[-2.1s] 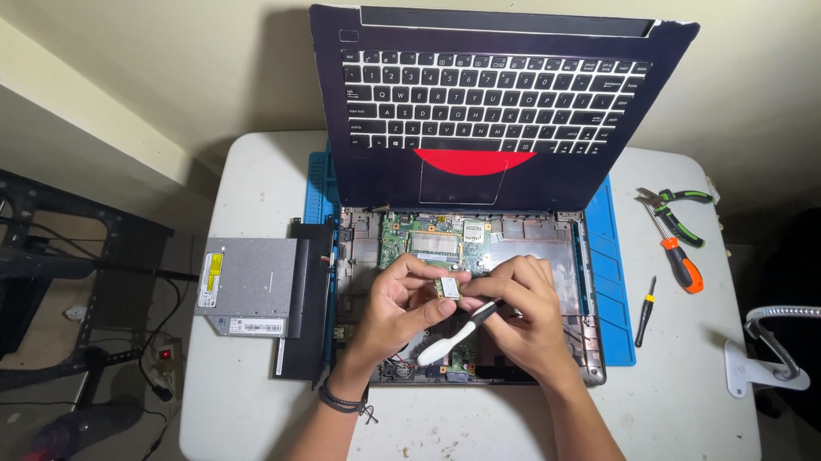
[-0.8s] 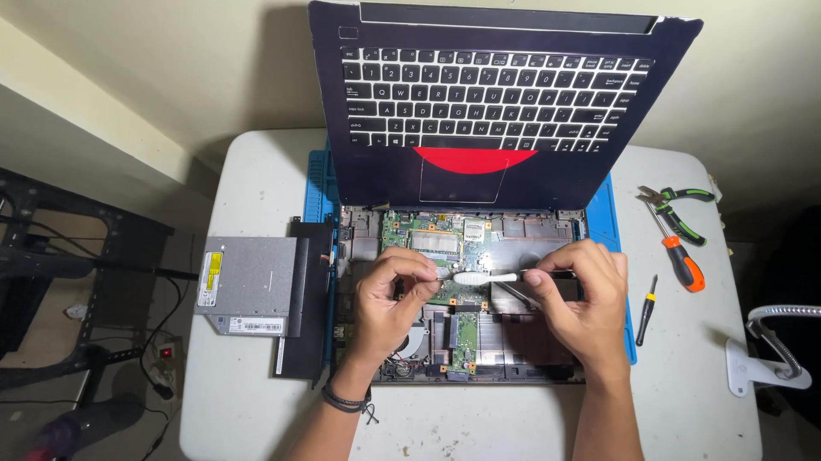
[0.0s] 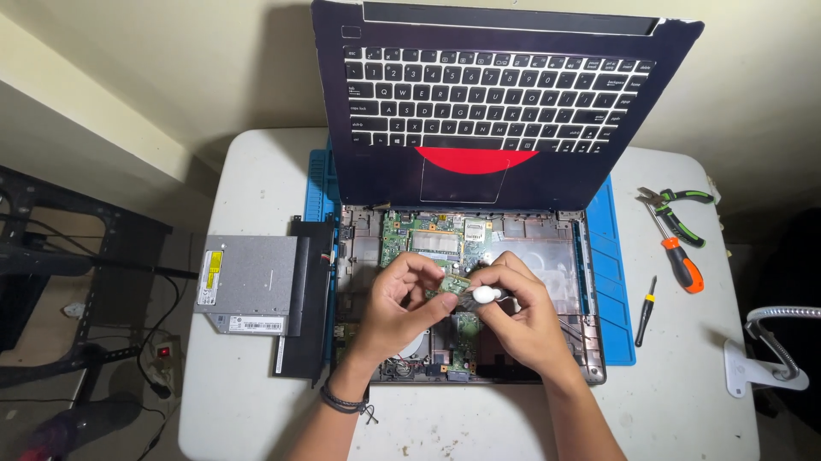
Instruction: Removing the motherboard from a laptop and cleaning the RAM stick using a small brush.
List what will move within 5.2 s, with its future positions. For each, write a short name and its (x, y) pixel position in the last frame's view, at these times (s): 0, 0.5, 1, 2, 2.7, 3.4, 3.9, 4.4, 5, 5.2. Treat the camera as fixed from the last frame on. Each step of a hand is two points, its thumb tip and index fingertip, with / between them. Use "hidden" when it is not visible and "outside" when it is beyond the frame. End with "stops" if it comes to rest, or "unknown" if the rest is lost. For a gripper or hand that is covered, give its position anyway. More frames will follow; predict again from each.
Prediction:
white and black toothbrush: (498, 298) (490, 287) (510, 274) (510, 271) (450, 305) (316, 231) (292, 247) (400, 208) (515, 253) (505, 264)
small Wi-Fi card: (454, 286) (451, 281) (449, 283) (439, 281) (412, 269) (346, 272) (306, 274) stops
left hand: (457, 299)/(440, 275) (459, 303)/(452, 268) (460, 297)/(453, 264) (450, 295)/(441, 263) (397, 277)/(394, 282) (307, 315)/(306, 312) (311, 314)/(316, 307) (349, 309)/(351, 300) (413, 286)/(422, 277) (421, 284)/(434, 278)
right hand: (471, 299)/(469, 290) (498, 279)/(495, 281) (522, 270)/(540, 271) (525, 267)/(537, 271) (418, 278)/(423, 277) (331, 254)/(338, 261) (306, 264)/(323, 276) (400, 236)/(403, 241) (518, 270)/(521, 267) (510, 279)/(514, 270)

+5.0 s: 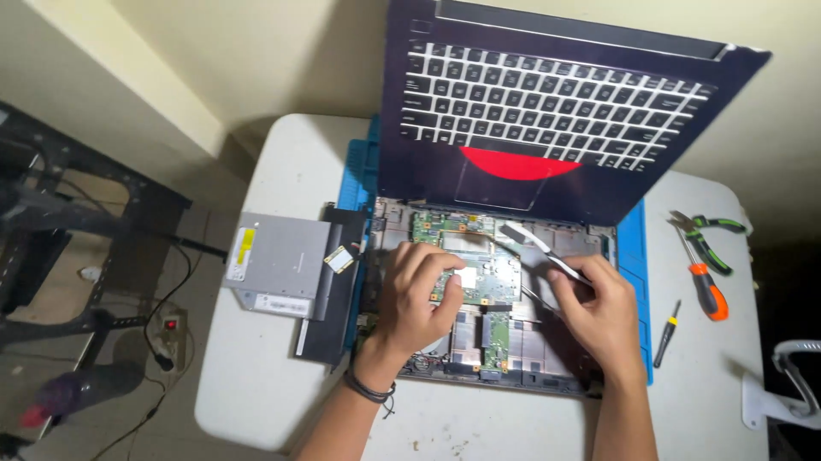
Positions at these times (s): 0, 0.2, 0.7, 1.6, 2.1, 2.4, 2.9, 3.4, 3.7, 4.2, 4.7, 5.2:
white and black toothbrush: (552, 256) (541, 266) (531, 303) (541, 287) (532, 293) (531, 299) (595, 299) (579, 280) (560, 282) (581, 265) (569, 259) (580, 278)
left hand: (456, 276)/(463, 269) (460, 276)/(474, 272) (467, 277)/(480, 276) (468, 279)/(478, 279) (478, 298)/(476, 282) (482, 292)/(476, 285) (477, 284)/(478, 287) (454, 263)/(453, 248) (444, 257)/(434, 233) (444, 256)/(438, 232) (444, 258)/(446, 235) (437, 241)/(441, 225)
right hand: (553, 273)/(556, 270) (544, 281)/(549, 272) (535, 307)/(536, 302) (546, 303)/(548, 282) (552, 303)/(544, 297) (553, 307)/(546, 303) (607, 319)/(607, 332) (593, 310)/(604, 328) (574, 306)/(587, 323) (589, 287)/(598, 302) (543, 261)/(547, 260) (498, 238)/(500, 239)

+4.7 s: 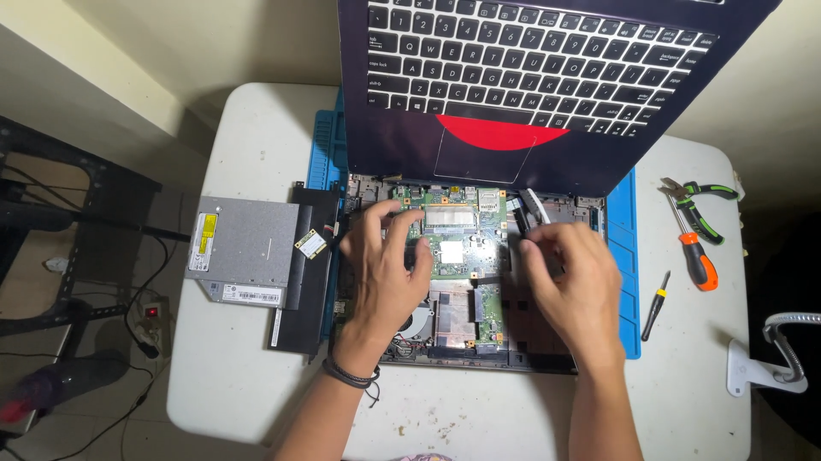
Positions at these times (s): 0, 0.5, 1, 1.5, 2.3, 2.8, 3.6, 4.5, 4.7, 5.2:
white and black toothbrush: (554, 239) (566, 260) (566, 260) (566, 260) (566, 260) (566, 260) (566, 260) (566, 260) (562, 244) (539, 229)
green RAM stick: (450, 218) (450, 218) (450, 218) (450, 218) (450, 218) (450, 215) (463, 219) (429, 222) (438, 220) (442, 221)
left hand: (422, 243)/(423, 219) (414, 226)/(417, 207) (419, 225)/(430, 220) (416, 232)/(428, 218) (415, 234)/(426, 218) (419, 238)/(426, 218) (437, 242)/(437, 205) (428, 238)/(423, 217) (429, 237)/(427, 217) (430, 234)/(435, 220)
right hand: (527, 243)/(531, 241) (479, 219)/(481, 220) (481, 231)/(475, 222) (481, 226)/(474, 219) (484, 222)/(482, 209) (479, 219)/(481, 210) (492, 240)/(489, 246) (508, 239)/(510, 231) (557, 242)/(570, 242) (539, 239)/(541, 223)

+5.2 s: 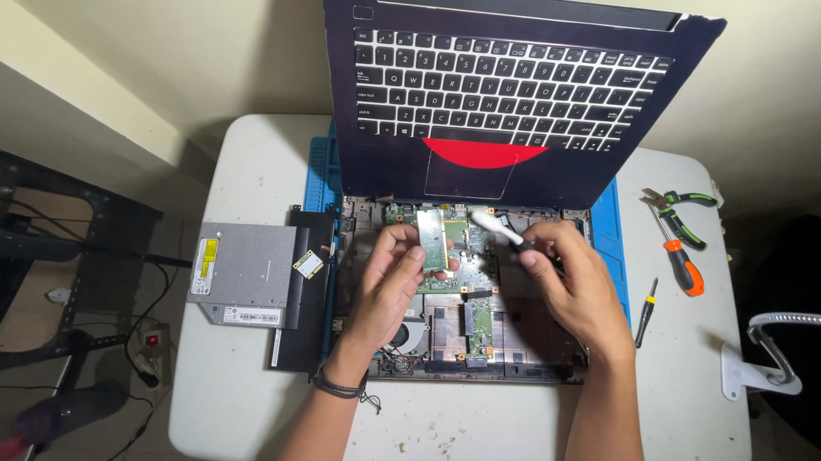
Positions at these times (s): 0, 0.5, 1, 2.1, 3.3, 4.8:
white and black toothbrush: (523, 243) (497, 256) (500, 257) (489, 261) (500, 256) (504, 250)
green RAM stick: (432, 239) (437, 249) (440, 252) stops
right hand: (525, 253)/(526, 238) (505, 256)/(495, 253) (506, 256)/(497, 253) (499, 256)/(492, 258) (518, 251)/(509, 251) (526, 246)/(522, 246)

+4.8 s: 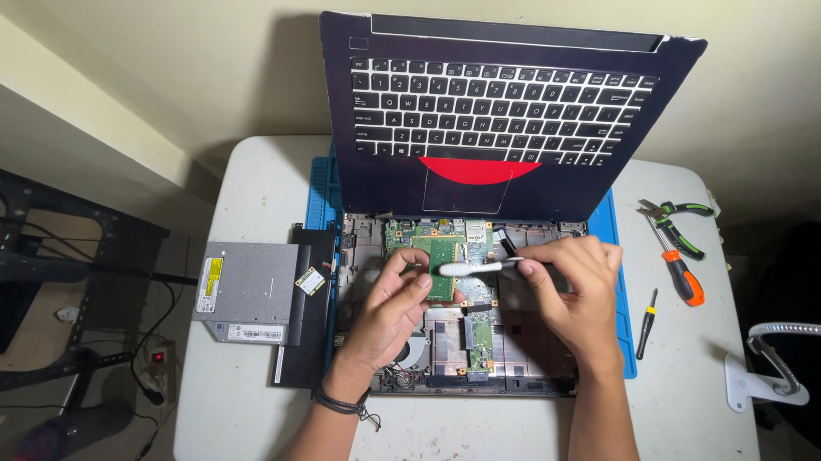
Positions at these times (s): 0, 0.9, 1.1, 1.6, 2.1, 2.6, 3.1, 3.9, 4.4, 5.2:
white and black toothbrush: (500, 265) (515, 252) (503, 278) (507, 269) (507, 269) (495, 280) (501, 267) (506, 255) (499, 256) (506, 266)
left hand: (427, 278)/(429, 263) (431, 282)/(431, 267) (432, 282)/(432, 267) (424, 283)/(423, 270) (423, 275)/(423, 265) (426, 272)/(425, 263) (426, 282)/(430, 273) (441, 294)/(443, 273) (439, 292)/(441, 265) (437, 290)/(441, 265)
right hand: (522, 260)/(517, 260) (540, 251)/(536, 250) (521, 268)/(521, 270) (529, 262)/(525, 262) (528, 263)/(524, 264) (513, 271)/(509, 270) (523, 262)/(520, 262) (530, 252)/(526, 254) (523, 253)/(520, 256) (528, 258)/(527, 265)

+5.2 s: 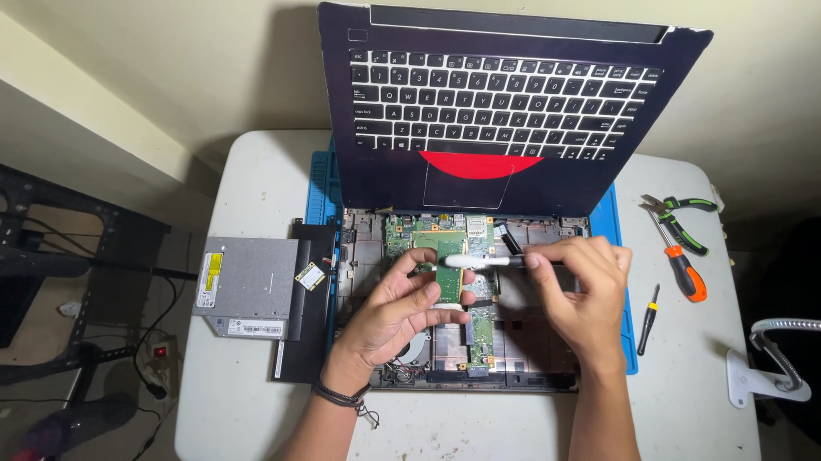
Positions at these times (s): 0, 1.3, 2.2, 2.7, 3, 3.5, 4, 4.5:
white and black toothbrush: (507, 261) (497, 280) (505, 279) (498, 276) (495, 277) (512, 255) (508, 259) (504, 268)
green RAM stick: (449, 275) (444, 259) (443, 260) (444, 260) (446, 261) (448, 267) stops
left hand: (437, 286)/(441, 260) (427, 272)/(434, 251) (431, 275)/(430, 253) (430, 276)/(431, 256) (433, 276)/(433, 255) stops
right hand: (529, 253)/(527, 260) (513, 270)/(517, 276) (523, 268)/(527, 276) (513, 267)/(517, 273) (509, 270)/(516, 274) (533, 252)/(533, 255) (525, 255)/(527, 259) (523, 262)/(523, 264)

